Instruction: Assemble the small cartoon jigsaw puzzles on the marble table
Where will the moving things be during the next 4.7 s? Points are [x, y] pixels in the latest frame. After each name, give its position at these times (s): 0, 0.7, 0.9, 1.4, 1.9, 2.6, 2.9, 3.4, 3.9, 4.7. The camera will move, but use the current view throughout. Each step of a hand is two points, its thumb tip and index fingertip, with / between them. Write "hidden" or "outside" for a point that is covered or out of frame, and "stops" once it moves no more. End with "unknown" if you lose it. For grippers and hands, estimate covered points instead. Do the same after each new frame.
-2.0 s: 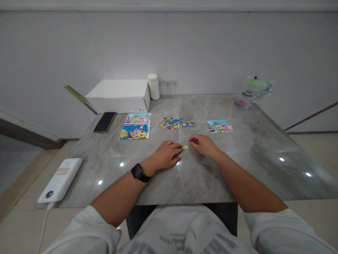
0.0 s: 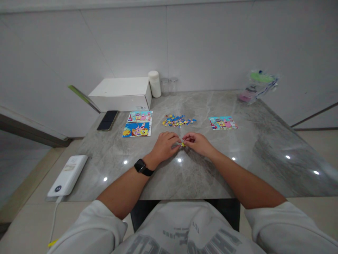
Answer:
yellow puzzle piece: [183, 144] [184, 144] [184, 144] [183, 145] [184, 143] [192, 140] stops
left hand: [180, 146]/[181, 143] [179, 146]/[180, 144] [179, 147]/[180, 144] [179, 146]/[180, 144] [178, 144]/[179, 141] [183, 151]/[186, 145] [184, 154]/[187, 148] [184, 154]/[189, 147] [167, 133]/[170, 130] [170, 135]/[174, 133]
right hand: [184, 143]/[182, 140] [187, 143]/[187, 142] [185, 146]/[185, 145] [186, 146]/[185, 145] [185, 143]/[184, 143] [194, 138]/[193, 140] [193, 139]/[192, 137] [192, 137]/[191, 137] [201, 123]/[199, 122] [199, 123]/[196, 122]

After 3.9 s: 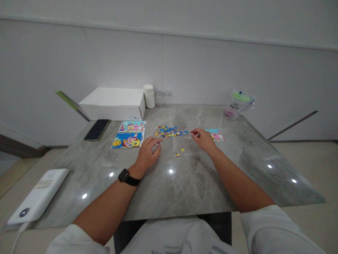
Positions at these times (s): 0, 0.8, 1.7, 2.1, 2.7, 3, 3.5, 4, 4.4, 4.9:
blue puzzle piece: [186, 132] [187, 133] [182, 129] [182, 138] [181, 140] stops
left hand: [160, 145]/[163, 142] [162, 147]/[166, 145] [180, 159]/[183, 153] [183, 163]/[186, 154] [183, 160]/[184, 156] [183, 159]/[183, 157] [183, 158]/[183, 157] [183, 158]/[183, 157] [182, 157]/[183, 157] [180, 154]/[181, 153]
right hand: [192, 135]/[190, 134] [190, 134]/[188, 134] [181, 131]/[181, 129] [183, 139]/[181, 139] [190, 125]/[189, 124] [185, 132]/[185, 131] [183, 132]/[184, 132] [186, 129]/[186, 128] [185, 129]/[183, 129] [182, 130]/[181, 129]

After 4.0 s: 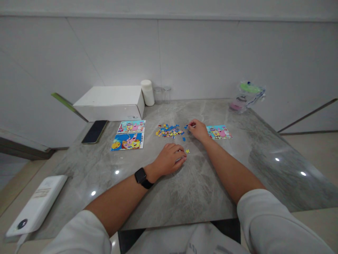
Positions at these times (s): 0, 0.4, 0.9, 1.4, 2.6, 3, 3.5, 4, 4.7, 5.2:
blue puzzle piece: [185, 128] [186, 128] [184, 128] [184, 130] [183, 137] stops
left hand: [186, 159]/[186, 158] [186, 159]/[186, 158] [183, 156]/[184, 153] [181, 134]/[182, 129] [178, 140]/[178, 137] [181, 141]/[180, 138] [180, 141]/[180, 138] [181, 141]/[182, 140] [180, 139]/[183, 138] [155, 121]/[156, 119]
right hand: [189, 126]/[188, 126] [188, 127]/[185, 127] [185, 128]/[183, 127] [183, 130]/[185, 127] [185, 138]/[183, 135] [186, 141]/[183, 139] [186, 141]/[183, 139] [185, 141]/[183, 139] [186, 140]/[183, 139] [192, 130]/[190, 129]

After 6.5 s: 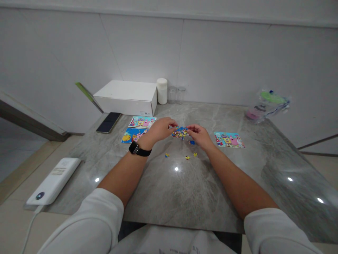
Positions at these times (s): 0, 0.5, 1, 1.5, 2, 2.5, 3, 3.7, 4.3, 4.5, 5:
blue and yellow puzzle piece: [186, 128] [183, 130] [184, 130] [186, 133] [197, 148] [195, 150] stops
left hand: [176, 129]/[177, 127] [183, 133]/[181, 135] [184, 132]/[183, 135] [185, 135]/[184, 138] [190, 159]/[193, 157] [191, 163]/[195, 159] [191, 164]/[194, 160] [191, 162]/[193, 159] [166, 130]/[167, 129] [159, 129]/[161, 127] [161, 131]/[163, 128]
right hand: [186, 131]/[186, 129] [184, 132]/[183, 131] [185, 132]/[185, 131] [187, 136]/[187, 134] [200, 148]/[197, 147] [197, 150]/[194, 150] [197, 151]/[193, 150] [196, 151]/[194, 149] [201, 131]/[200, 130] [204, 132]/[201, 129] [198, 132]/[197, 130]

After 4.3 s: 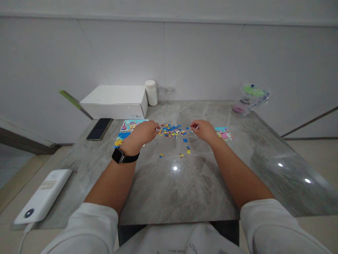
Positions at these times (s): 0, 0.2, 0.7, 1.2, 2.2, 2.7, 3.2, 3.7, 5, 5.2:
left hand: [158, 131]/[159, 129] [151, 131]/[153, 128] [153, 132]/[155, 129] [153, 132]/[155, 129] [157, 132]/[161, 129] [156, 131]/[157, 131] [164, 135]/[169, 133] [165, 135]/[169, 134] [169, 141]/[172, 139] [170, 141]/[172, 139]
right hand: [193, 129]/[191, 128] [195, 129]/[192, 127] [190, 130]/[189, 128] [189, 131]/[188, 129] [188, 133]/[183, 131] [190, 132]/[185, 130] [187, 134]/[178, 131] [186, 135]/[178, 134] [183, 135]/[178, 133] [181, 136]/[176, 133]

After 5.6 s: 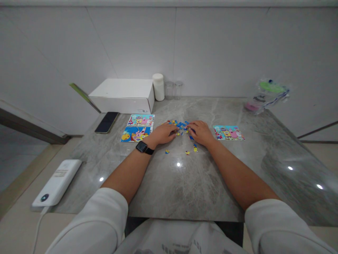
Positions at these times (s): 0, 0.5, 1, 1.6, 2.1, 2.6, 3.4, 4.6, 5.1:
blue puzzle piece: hidden hidden [185, 124] [180, 125] [183, 128] [185, 131] [183, 130] [182, 131] [182, 133]
left hand: [175, 135]/[179, 132] [167, 124]/[171, 121] [167, 124]/[171, 121] [174, 125]/[175, 124] [173, 130]/[173, 132] [169, 133]/[168, 135] [180, 130]/[175, 133] [180, 135]/[178, 136] [181, 133]/[177, 136]
right hand: [189, 130]/[186, 127] [183, 125]/[183, 124] [187, 125]/[185, 125] [180, 124]/[180, 124] [183, 129]/[181, 127] [185, 130]/[184, 129] [183, 130]/[181, 128] [181, 132]/[184, 135] [183, 135]/[182, 132]

